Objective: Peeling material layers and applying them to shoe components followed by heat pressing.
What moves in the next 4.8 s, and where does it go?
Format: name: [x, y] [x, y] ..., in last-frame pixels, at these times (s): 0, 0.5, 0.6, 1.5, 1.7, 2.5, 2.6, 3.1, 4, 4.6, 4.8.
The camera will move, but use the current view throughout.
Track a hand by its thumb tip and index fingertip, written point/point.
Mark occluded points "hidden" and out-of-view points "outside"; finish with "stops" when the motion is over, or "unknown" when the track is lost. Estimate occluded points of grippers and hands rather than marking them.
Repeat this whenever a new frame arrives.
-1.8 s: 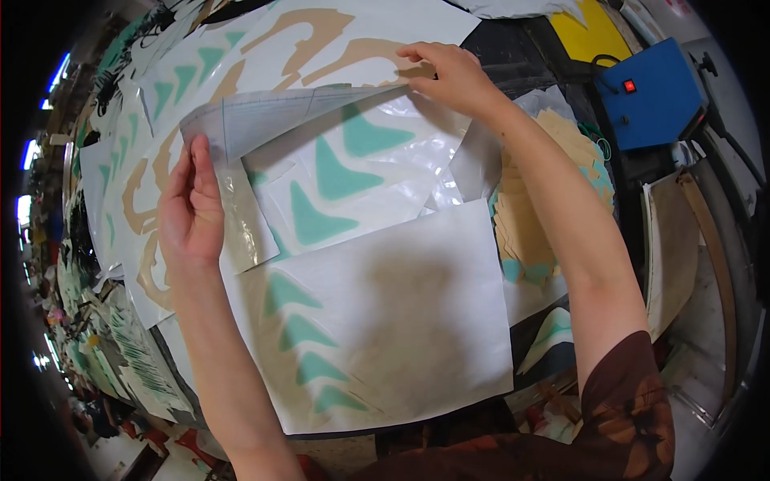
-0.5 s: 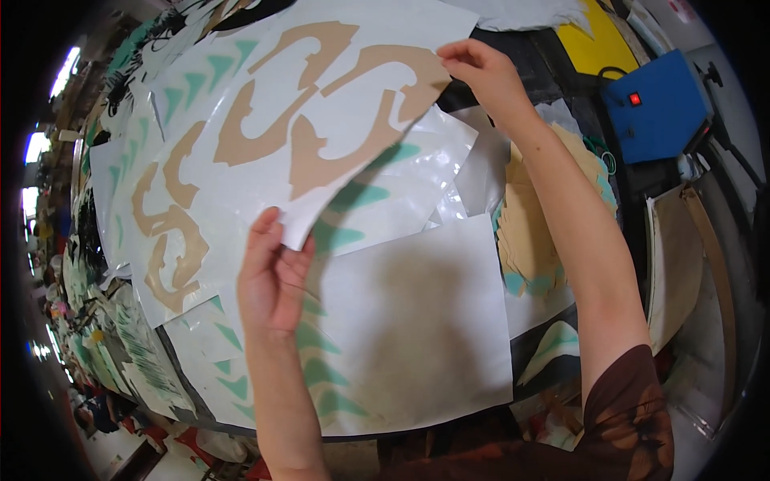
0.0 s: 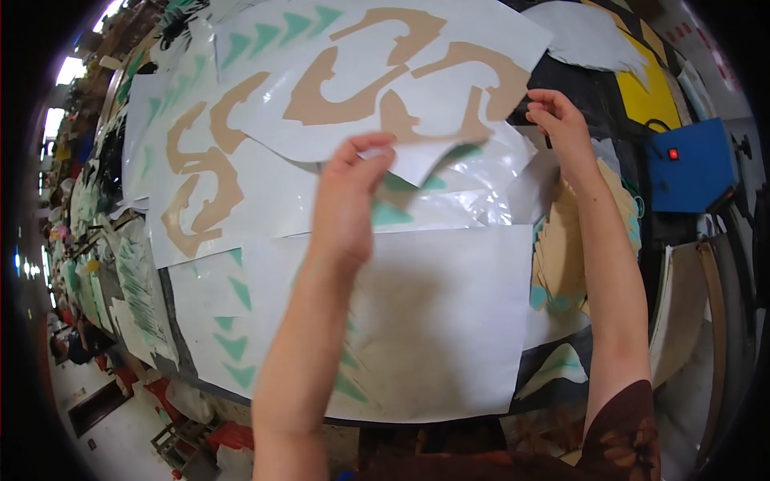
left hand: [385, 155]/[388, 142] [294, 137]/[296, 125] [289, 158]/[283, 145] [284, 267]/[285, 252] [295, 352]/[295, 341] [313, 390]/[317, 391] [311, 392]/[315, 391] [302, 393]/[312, 389] [308, 403]/[327, 375] [317, 393]/[329, 381] [331, 403]/[338, 387]
right hand: [531, 111]/[527, 98] [509, 132]/[511, 131] [502, 131]/[504, 129] [350, 253]/[357, 234] [390, 331]/[393, 316] [349, 418]/[347, 404] [342, 415]/[340, 400] [352, 391]/[350, 391] [361, 382]/[353, 378] [347, 392]/[344, 385] [345, 394]/[344, 384]

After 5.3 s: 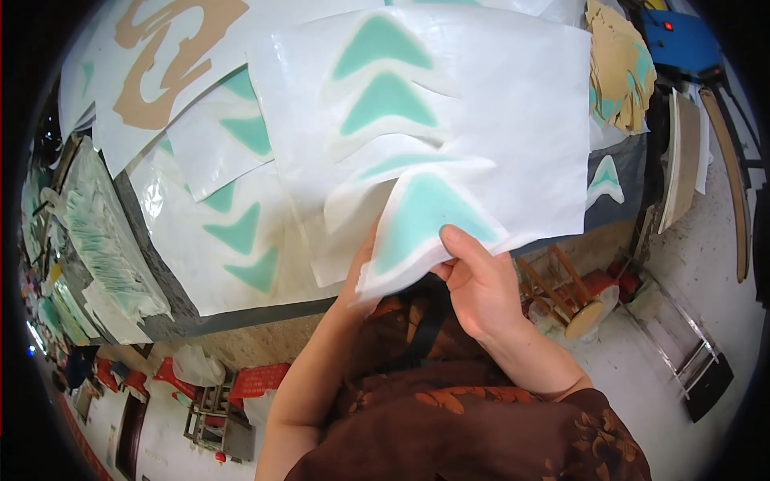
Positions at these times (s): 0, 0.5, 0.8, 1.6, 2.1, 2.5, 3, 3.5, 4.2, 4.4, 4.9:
green chevron piece with translucent border: [427, 214] [438, 218] [426, 240] [418, 245] [424, 223] [420, 225] [418, 221] [445, 210] [340, 197] [320, 222] [371, 253]
green chevron piece with translucent border: [403, 162] [403, 131] [398, 182] [367, 238] [370, 206] [367, 209] [356, 215] [333, 205] hidden hidden hidden
left hand: [404, 236]/[399, 206] [401, 243]/[417, 192] [335, 249]/[375, 185] [363, 241]/[361, 229] [365, 199]/[364, 183] [371, 215]/[365, 196] [370, 230]/[337, 189] [349, 225]/[321, 178] [330, 207]/[328, 189] [292, 213]/[313, 208] [343, 250]/[353, 245]
right hand: [452, 229]/[444, 206] [472, 235]/[470, 195] [449, 249]/[446, 214] [423, 227]/[406, 223] [433, 201]/[418, 197] [411, 233]/[405, 205] [401, 233]/[401, 212] [425, 223]/[425, 209] [395, 212]/[394, 192] [409, 175]/[397, 158] [400, 147]/[392, 129]

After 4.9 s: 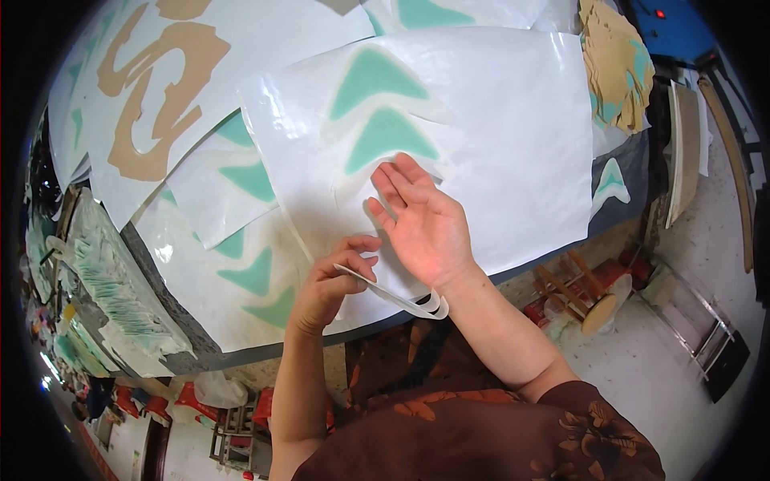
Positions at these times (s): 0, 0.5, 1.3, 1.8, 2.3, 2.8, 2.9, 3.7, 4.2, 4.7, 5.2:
green chevron piece with translucent border: [387, 292] [390, 293] [393, 266] hidden hidden hidden hidden hidden hidden hidden hidden
green chevron piece with translucent border: [386, 135] [389, 135] [505, 108] [375, 249] [340, 218] [318, 217] [317, 215] [324, 212] [329, 210] hidden hidden
green chevron piece with translucent border: [374, 76] [374, 76] [374, 76] [374, 76] [374, 76] [374, 76] [374, 76] [363, 83] [495, 61] [368, 274] [350, 287]
left hand: [360, 287]/[368, 281] [367, 288]/[374, 281] [378, 265]/[386, 243] [348, 234]/[363, 217] [323, 226]/[328, 203] [303, 228]/[317, 208] [302, 228]/[317, 207] unknown
right hand: [407, 183]/[396, 161] [416, 155]/[402, 160] [514, 115]/[489, 112] [407, 255]/[402, 254] [426, 137]/[409, 128] [420, 130]/[410, 120] [428, 127]/[425, 115] [382, 69]/[391, 64] [499, 50]/[478, 33] [377, 261]/[379, 245] [447, 188]/[432, 193]

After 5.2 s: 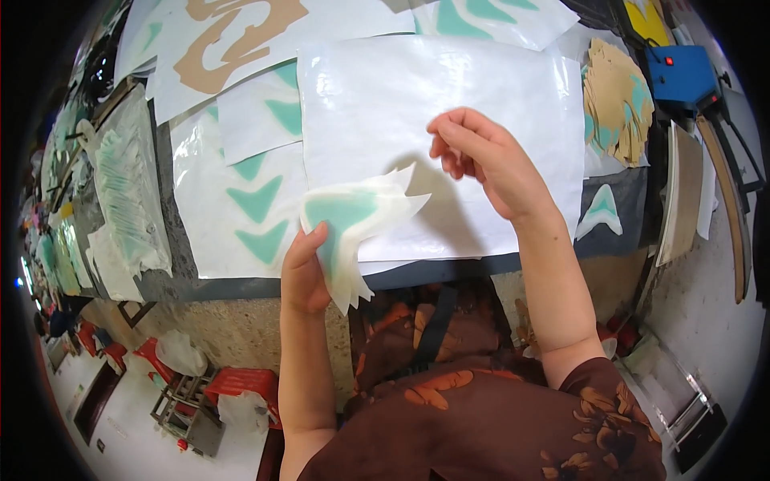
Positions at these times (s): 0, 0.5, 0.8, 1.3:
green chevron piece with translucent border: [340, 216] [279, 243] [235, 256] [176, 265]
left hand: [326, 225]/[337, 199] [281, 250]/[282, 225] [241, 269]/[235, 246] [171, 277]/[170, 255]
right hand: [441, 127]/[430, 137] [361, 196]/[364, 188] [285, 230]/[286, 216] [167, 293]/[164, 283]

